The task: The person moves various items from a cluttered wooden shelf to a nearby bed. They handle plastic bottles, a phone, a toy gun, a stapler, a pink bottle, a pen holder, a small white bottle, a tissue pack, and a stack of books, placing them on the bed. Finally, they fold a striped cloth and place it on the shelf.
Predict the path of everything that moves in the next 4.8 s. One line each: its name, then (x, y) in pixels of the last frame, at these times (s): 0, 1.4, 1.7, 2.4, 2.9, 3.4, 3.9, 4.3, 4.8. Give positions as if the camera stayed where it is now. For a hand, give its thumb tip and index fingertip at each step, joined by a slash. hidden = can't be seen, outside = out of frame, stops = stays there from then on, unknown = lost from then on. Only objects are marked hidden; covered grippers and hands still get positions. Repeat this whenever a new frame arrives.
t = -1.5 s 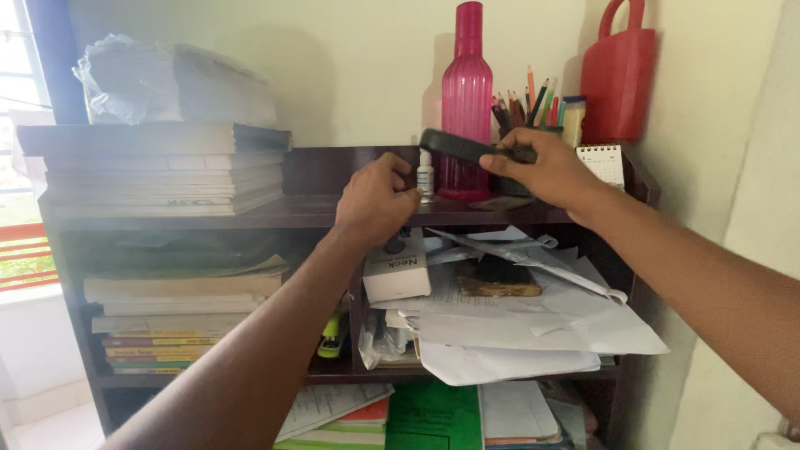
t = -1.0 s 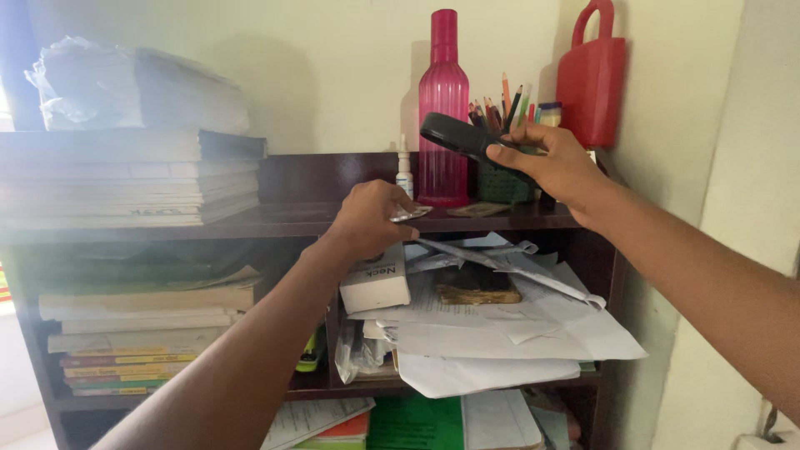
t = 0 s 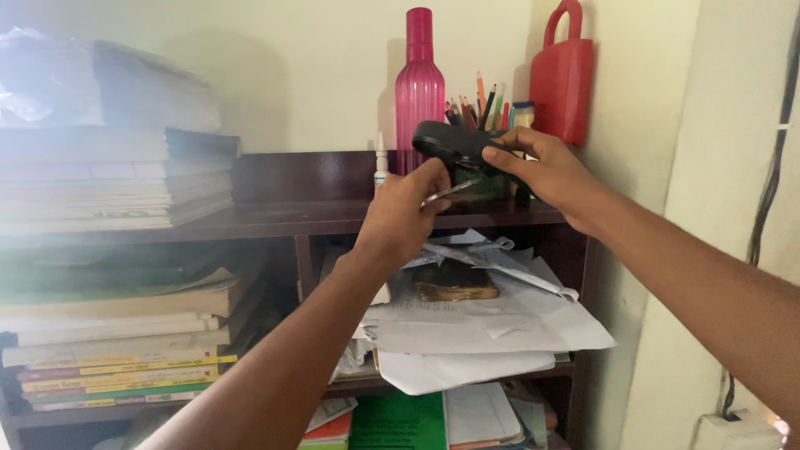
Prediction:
black neck phone holder: (458, 144) (677, 186) outside hidden hidden hidden hidden hidden hidden
yellow and silver blister pack: (440, 195) (652, 214) outside hidden hidden hidden hidden hidden hidden
small printed card: (460, 188) (729, 254) outside hidden hidden hidden hidden hidden hidden
left hand: (444, 204)/(439, 189) (689, 217)/(657, 200) outside unknown
right hand: (487, 153)/(490, 158) (715, 231)/(692, 203) outside unknown

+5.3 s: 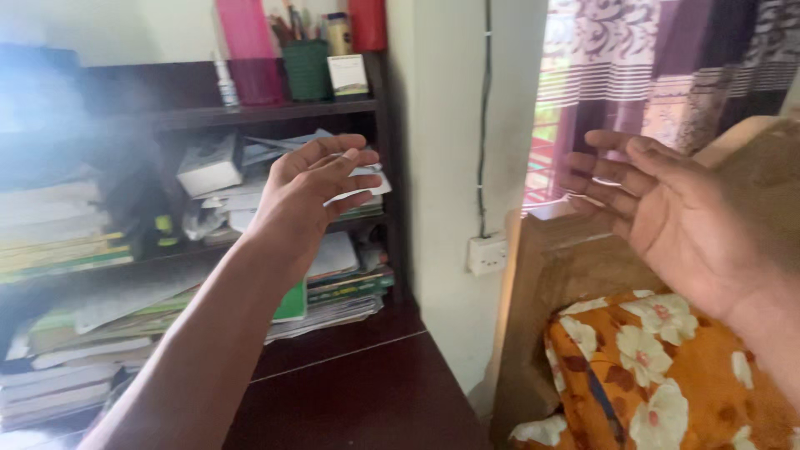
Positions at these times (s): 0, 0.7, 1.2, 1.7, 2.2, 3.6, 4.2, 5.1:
left hand: (352, 154)/(361, 146) (156, 132)/(174, 125) (163, 66)/(172, 63) (216, 90)/(219, 81) (232, 106)/(235, 106) (231, 105)/(236, 108) (222, 98)/(219, 99) (222, 99)/(224, 101)
right hand: (630, 150)/(591, 148) (362, 92)/(355, 91) (252, 55)/(248, 49) (241, 87)/(234, 76) (247, 91)/(243, 83) (245, 88)/(245, 81) (243, 85)/(243, 78) (241, 77)/(247, 80)

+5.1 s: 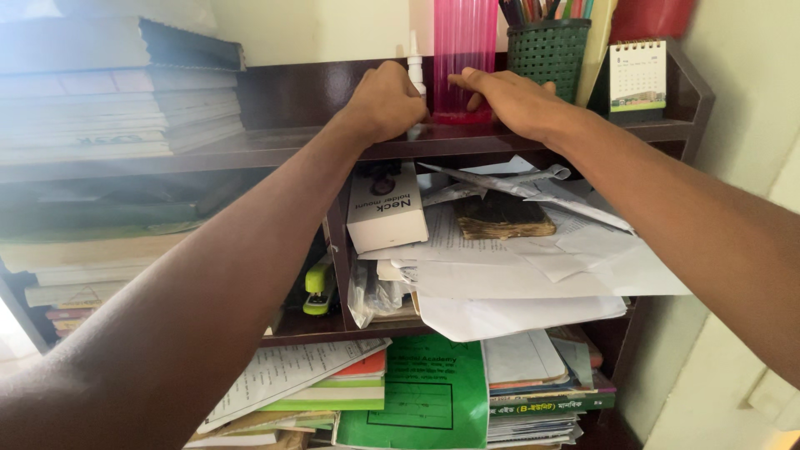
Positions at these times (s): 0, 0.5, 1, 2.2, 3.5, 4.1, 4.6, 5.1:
small white nasal spray bottle: (415, 72) (415, 72) (415, 72) (415, 72) (402, 84) (406, 51) (620, 25) outside
small thin stick: hidden (436, 102) (471, 54) hidden hidden hidden hidden hidden
left hand: (422, 113)/(418, 115) (401, 79)/(395, 90) (465, 48)/(449, 57) (442, 79)/(430, 92) (407, 72)/(379, 65) (408, 51)/(390, 50) (605, 21)/(584, 14) outside
right hand: (470, 76)/(455, 82) (474, 74)/(457, 78) (477, 73)/(473, 63) outside (473, 97)/(479, 112) (475, 94)/(478, 106) (599, 60)/(593, 41) outside

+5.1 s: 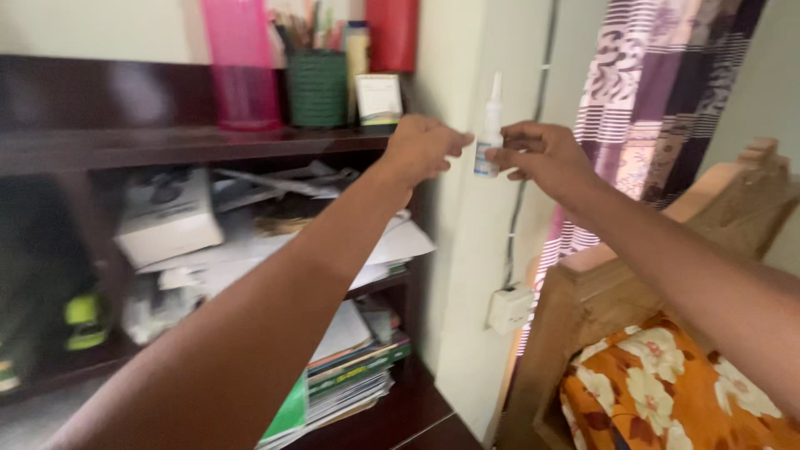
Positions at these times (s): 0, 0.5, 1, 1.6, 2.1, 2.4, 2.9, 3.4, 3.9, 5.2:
small white nasal spray bottle: (490, 138) (720, 200) outside outside hidden hidden hidden hidden hidden hidden
left hand: (470, 135)/(459, 148) (658, 174)/(646, 181) outside outside outside outside (698, 183)/(683, 193) (488, 141)/(471, 151) (240, 125)/(239, 135) (202, 138)/(196, 126)
right hand: (491, 154)/(497, 138) (722, 215)/(726, 197) outside outside outside outside outside (595, 157)/(581, 148) (365, 129)/(364, 125) (273, 130)/(278, 129)

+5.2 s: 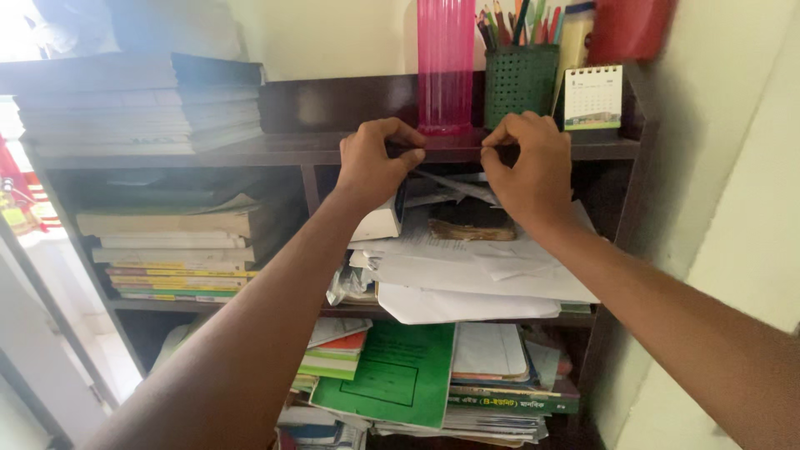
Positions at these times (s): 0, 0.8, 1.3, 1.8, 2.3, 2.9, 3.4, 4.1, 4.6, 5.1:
green and white tissue pack: (138, 27) (138, 27) (138, 27) (138, 27) (138, 27) (107, 13) (100, 15) (148, 32) (370, 119) (423, 351)
left hand: (420, 156)/(417, 144) (339, 176)/(342, 144) (125, 62)/outside (101, 82)/(47, 8) (68, 89)/(34, 47) (70, 92)/(44, 48) (60, 84)/outside outside (130, 55)/(265, 66) (311, 370)/(299, 274)
right hand: (487, 151)/(492, 151) (456, 153)/(450, 158) (182, 97)/(192, 82) (125, 100)/(159, 72) (117, 56)/(147, 56) (86, 56)/(118, 1) (92, 46)/outside (94, 2)/outside (331, 35)/(367, 20) (229, 362)/(310, 142)

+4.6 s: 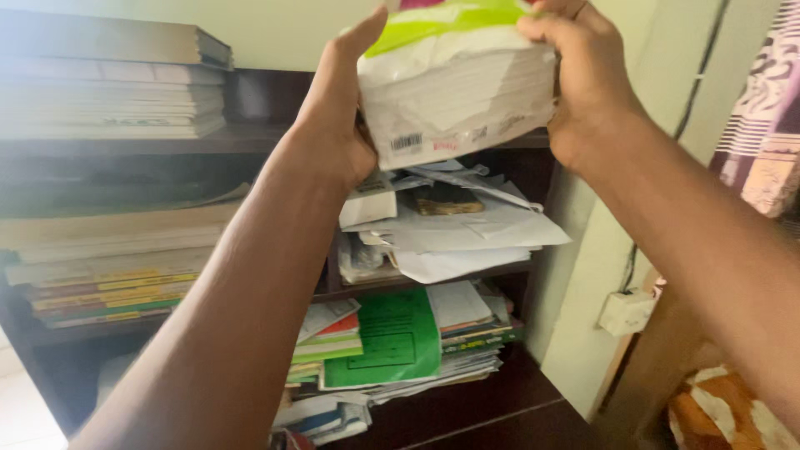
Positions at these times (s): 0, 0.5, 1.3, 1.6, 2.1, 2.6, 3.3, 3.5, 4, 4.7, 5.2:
green and white tissue pack: (456, 85) (515, 254) (518, 247) (516, 232) (492, 213) (523, 282) (442, 280) (389, 272) (466, 273) (653, 364) outside
left hand: (372, 17)/(404, 40) (489, 227)/(418, 194) (493, 213)/(422, 188) (458, 41)/(358, 21) (344, 174)/(380, 198) (375, 96)/(380, 99) (390, 270)/(431, 238) (351, 269)/(389, 237) (398, 240)/(434, 248) (608, 296)/(618, 310) outside
right hand: (528, 21)/(525, 16) (572, 151)/(547, 69) (576, 197)/(514, 237) (553, 220)/(506, 231) (523, 217)/(476, 230) (554, 241)/(526, 248) (518, 167)/(442, 169) (492, 237)/(441, 262) (546, 186)/(514, 168) (736, 299)/(697, 302) outside

